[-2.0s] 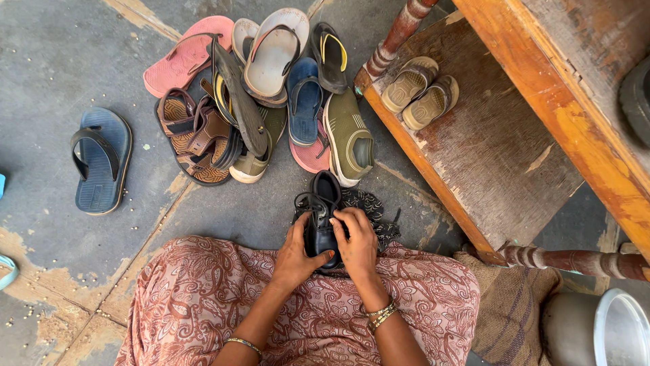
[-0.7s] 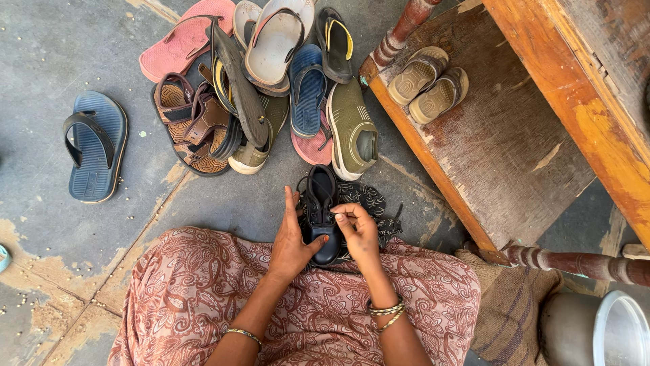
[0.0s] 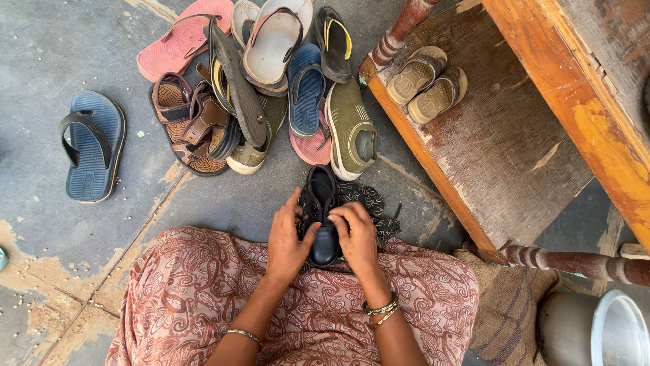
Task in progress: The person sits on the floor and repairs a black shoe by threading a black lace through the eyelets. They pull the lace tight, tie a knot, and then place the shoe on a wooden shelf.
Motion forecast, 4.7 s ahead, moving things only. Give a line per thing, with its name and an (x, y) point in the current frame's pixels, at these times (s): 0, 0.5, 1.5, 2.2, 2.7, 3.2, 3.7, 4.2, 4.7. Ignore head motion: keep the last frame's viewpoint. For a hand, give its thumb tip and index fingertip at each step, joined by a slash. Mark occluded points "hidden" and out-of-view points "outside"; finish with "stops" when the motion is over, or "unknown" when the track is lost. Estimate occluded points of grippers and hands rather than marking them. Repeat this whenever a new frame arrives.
black shoelace: (325, 211) (344, 211) (341, 212) (342, 218) (329, 213) (317, 209) (317, 211) (313, 213) (310, 212)
left hand: (319, 228)/(295, 186) (326, 234)/(287, 189) (326, 234)/(295, 192) (326, 231)/(315, 204) (306, 213)/(300, 212) (279, 204)/(255, 183) (310, 220)/(305, 215) (312, 224)/(307, 225) (303, 216)/(304, 217)
right hand: (331, 216)/(335, 210) (369, 206)/(361, 208) (358, 210)/(353, 210) (363, 212)/(357, 212) (363, 205)/(360, 204) (358, 203)/(363, 191) (326, 220)/(330, 208) stops

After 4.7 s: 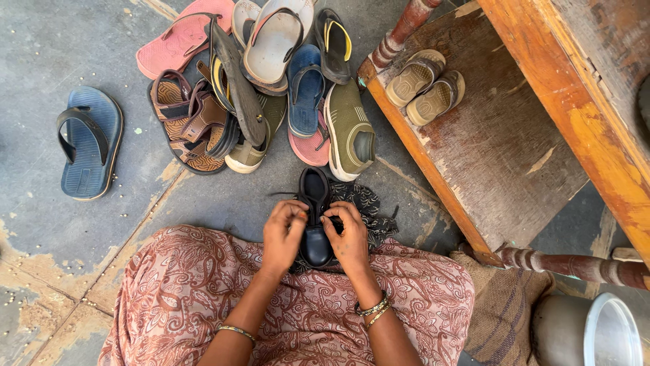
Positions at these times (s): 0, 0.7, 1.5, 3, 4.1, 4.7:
black shoelace: (308, 211) (276, 204) (251, 191) (315, 208) (340, 212) (324, 214)
left hand: (301, 215)/(302, 216) (237, 186)/(234, 181) (288, 204)/(285, 194) (309, 249)/(314, 203) stops
right hand: (324, 217)/(328, 213) (322, 217)/(328, 213) (324, 217)/(329, 208) (318, 226)/(319, 224) (372, 204)/(379, 195) (327, 217)/(328, 217)

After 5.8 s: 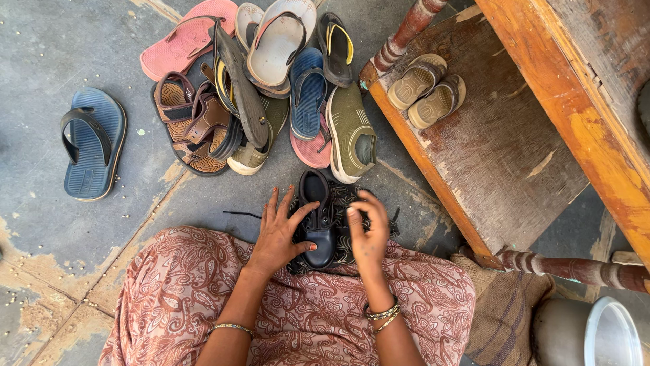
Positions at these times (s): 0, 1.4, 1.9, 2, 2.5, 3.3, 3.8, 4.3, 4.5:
right hand: (348, 210)/(351, 203) (351, 210)/(349, 211) (329, 228)/(333, 223) (331, 228)/(335, 224) (363, 210)/(355, 213) (337, 224)/(339, 222) (361, 209)/(359, 209) (330, 227)/(335, 222) (344, 218)/(343, 218)

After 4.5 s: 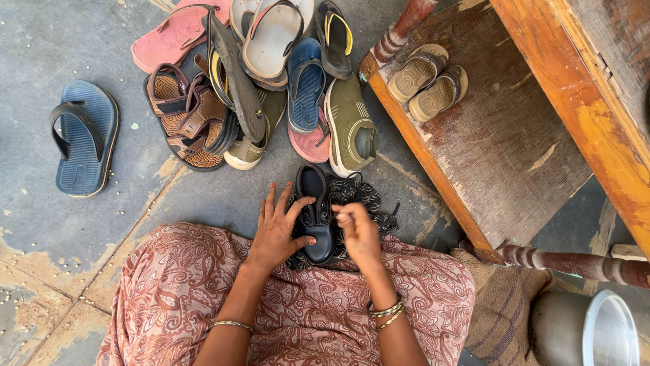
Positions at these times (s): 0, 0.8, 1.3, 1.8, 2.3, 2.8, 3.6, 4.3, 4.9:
small black leather shoe: (315, 213) (315, 214) (315, 214) (314, 215) (312, 222) (319, 236) (316, 229) stops
black insole: hidden hidden hidden hidden hidden (317, 213) (311, 202) stops
left hand: (313, 245)/(312, 198) (313, 246)/(305, 190) (315, 247)/(307, 190) (313, 246)/(304, 193) (312, 253)/(301, 218) (320, 233)/(309, 230) (310, 217)/(297, 194) (310, 213)/(292, 199) (316, 217)/(302, 183)
right hand: (340, 214)/(340, 214) (325, 225)/(328, 207) (344, 210)/(343, 211) (360, 205)/(369, 194) (313, 221)/(333, 201) (338, 234)/(335, 216) (329, 224)/(329, 211) stops

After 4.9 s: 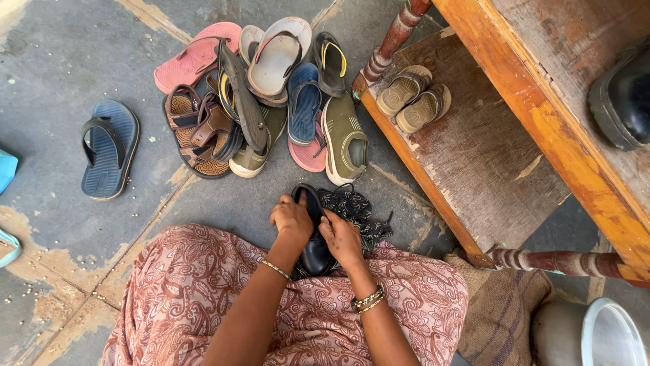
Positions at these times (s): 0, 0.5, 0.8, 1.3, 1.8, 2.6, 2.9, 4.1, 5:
small black leather shoe: (313, 229) (312, 228) (312, 228) (313, 229) (310, 232) (312, 205) (317, 191) (378, 187) (472, 175)
black insole: (311, 206) (312, 206) (311, 205) (311, 209) (308, 228) (279, 207) (293, 211) (343, 208) (418, 199)
left hand: (314, 219)/(301, 189) (309, 216)/(300, 191) (308, 216)/(299, 190) (316, 224)/(309, 210) (314, 237)/(309, 227) (293, 215)/(295, 210) (295, 217)/(297, 212) (332, 213)/(336, 211) (407, 206)/(408, 191)
right hand: (320, 219)/(323, 209) (321, 218)/(321, 209) (321, 219)/(321, 209) (322, 221)/(323, 209) (323, 224)/(324, 212) (320, 232)/(339, 201) (337, 218)/(343, 189) (382, 187)/(398, 166) (474, 180)/(505, 162)

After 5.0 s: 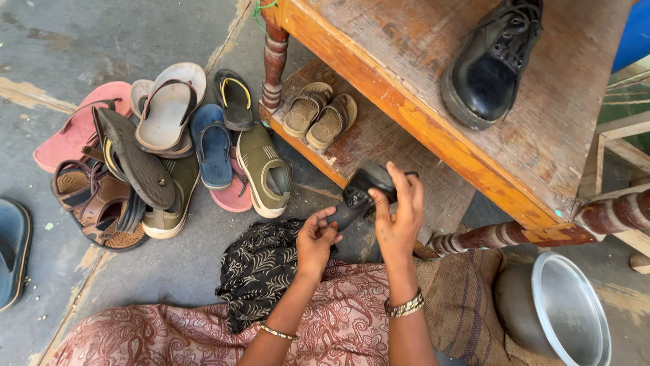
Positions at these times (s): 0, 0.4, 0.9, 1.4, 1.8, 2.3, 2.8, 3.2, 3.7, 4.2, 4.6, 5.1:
small black leather shoe: (369, 187) (367, 181) (361, 184) (359, 190) (353, 188) (364, 185) (313, 215) (270, 236) (265, 240) (274, 233) (278, 232) (232, 230)
black insole: (344, 215) (343, 207) (334, 209) (334, 210) (335, 218) (305, 228) (270, 240) (228, 255) (171, 276) (145, 271) (181, 265) (168, 273)
left hand: (335, 225)/(334, 209) (333, 216)/(332, 201) (322, 217)/(324, 206) (323, 222)/(323, 207) (327, 225)/(326, 206) (311, 223)/(308, 205) (268, 261)/(251, 244) (212, 271)/(213, 277) (106, 295)/(107, 300) (93, 277)/(93, 284) (142, 262)/(140, 265) (120, 268)/(117, 271)
right hand: (373, 191)/(392, 167) (371, 190)/(376, 167) (370, 196)/(378, 171) (381, 210)/(378, 184) (362, 224)/(359, 213) (370, 221)/(371, 220) (348, 219)/(358, 211) (308, 230)/(308, 227) (298, 235)/(298, 230) (313, 229)/(308, 226) (316, 227)/(309, 223) (265, 253)/(263, 248)

